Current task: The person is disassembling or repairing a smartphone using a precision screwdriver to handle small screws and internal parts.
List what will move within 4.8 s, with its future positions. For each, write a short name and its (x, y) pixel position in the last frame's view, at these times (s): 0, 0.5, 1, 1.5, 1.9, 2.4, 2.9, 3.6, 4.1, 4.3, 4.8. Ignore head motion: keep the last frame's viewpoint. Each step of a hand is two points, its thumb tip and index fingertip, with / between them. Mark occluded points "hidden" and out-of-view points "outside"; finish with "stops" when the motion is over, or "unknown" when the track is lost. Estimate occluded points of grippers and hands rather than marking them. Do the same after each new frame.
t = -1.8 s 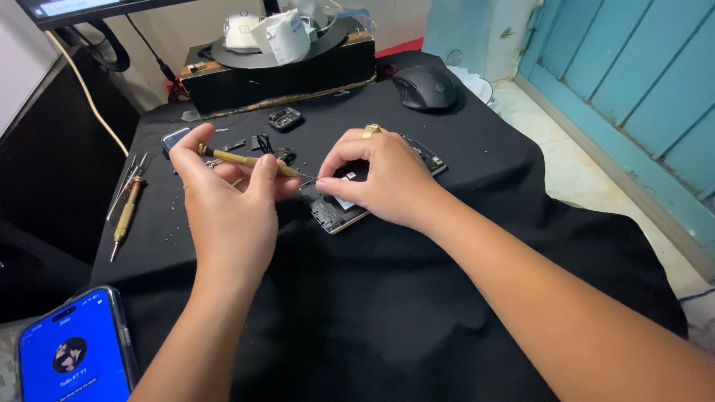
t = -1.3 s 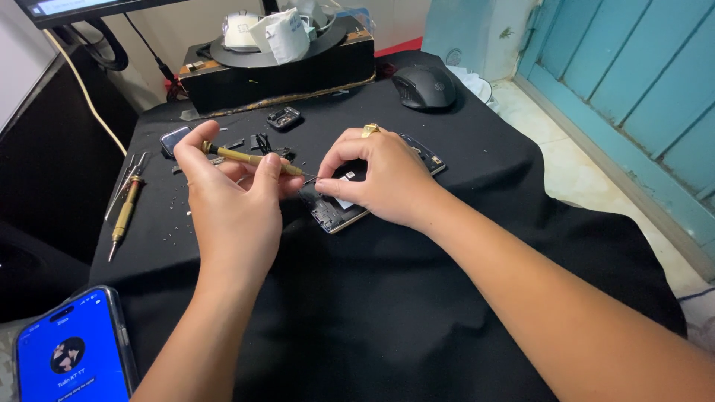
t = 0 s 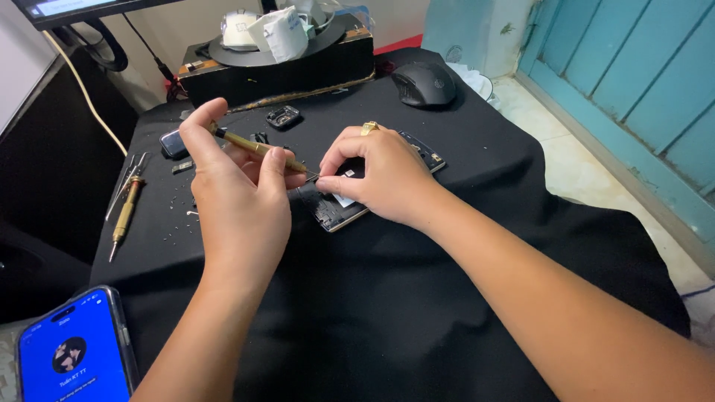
gold precision screwdriver: (259, 148) (273, 144) (274, 148) (302, 141) (306, 143) (298, 142) (301, 145) (208, 164) (217, 164) (243, 160) (255, 156)
left hand: (274, 155)/(232, 112) (281, 147)/(242, 92) (285, 152)/(248, 94) (301, 143)/(308, 87) (293, 138)/(313, 84) (289, 156)/(294, 82) (301, 159)/(301, 89) (222, 166)/(167, 131) (226, 162)/(178, 133) (253, 156)/(210, 132) (267, 155)/(223, 126)
right hand: (316, 185)/(325, 184) (320, 183)/(326, 183) (327, 185)/(322, 193) (327, 190)/(323, 195) (328, 191)/(323, 193) (326, 191)/(322, 195) (327, 190)/(323, 195) (333, 180)/(326, 183) (317, 183)/(308, 172) (314, 192)/(308, 179) (317, 188)/(328, 188)

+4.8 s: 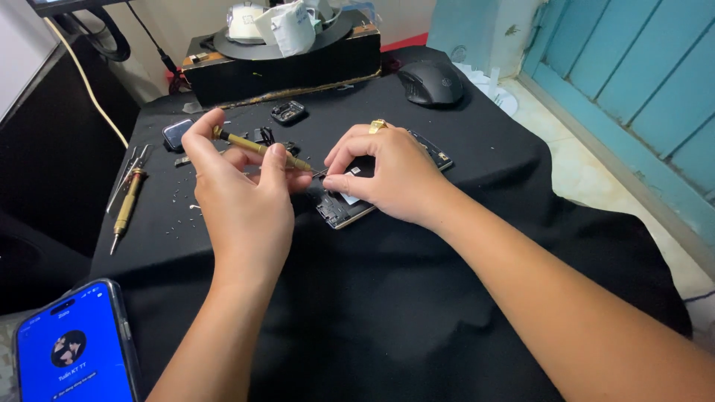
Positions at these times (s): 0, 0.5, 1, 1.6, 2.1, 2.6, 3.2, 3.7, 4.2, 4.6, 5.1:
gold precision screwdriver: (263, 151) (267, 145) (272, 144) (247, 143) (273, 159) (307, 156) (301, 150) (301, 152) (301, 154) (302, 154) (258, 147)
left hand: (275, 150)/(231, 120) (279, 143)/(235, 109) (278, 146)/(236, 107) (258, 148)/(208, 97) (285, 164)/(240, 107) (307, 160)/(301, 100) (314, 164)/(299, 101) (304, 163)/(296, 95) (292, 170)/(295, 96) (322, 178)/(298, 103) (277, 161)/(228, 96)

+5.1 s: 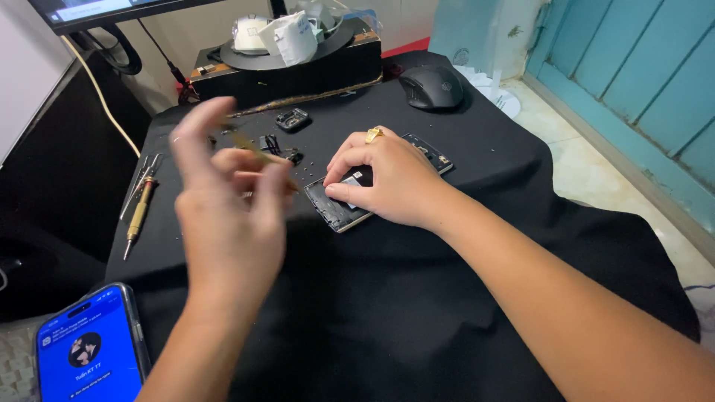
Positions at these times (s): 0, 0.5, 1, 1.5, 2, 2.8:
gold precision screwdriver: (261, 155) (215, 171) (224, 163) (269, 160) (267, 159) (272, 151)
left hand: (280, 168)/(232, 108) (230, 173)/(177, 133) (238, 164)/(181, 127) (278, 158)/(230, 133) (276, 158)/(227, 132) (282, 154)/(233, 111)

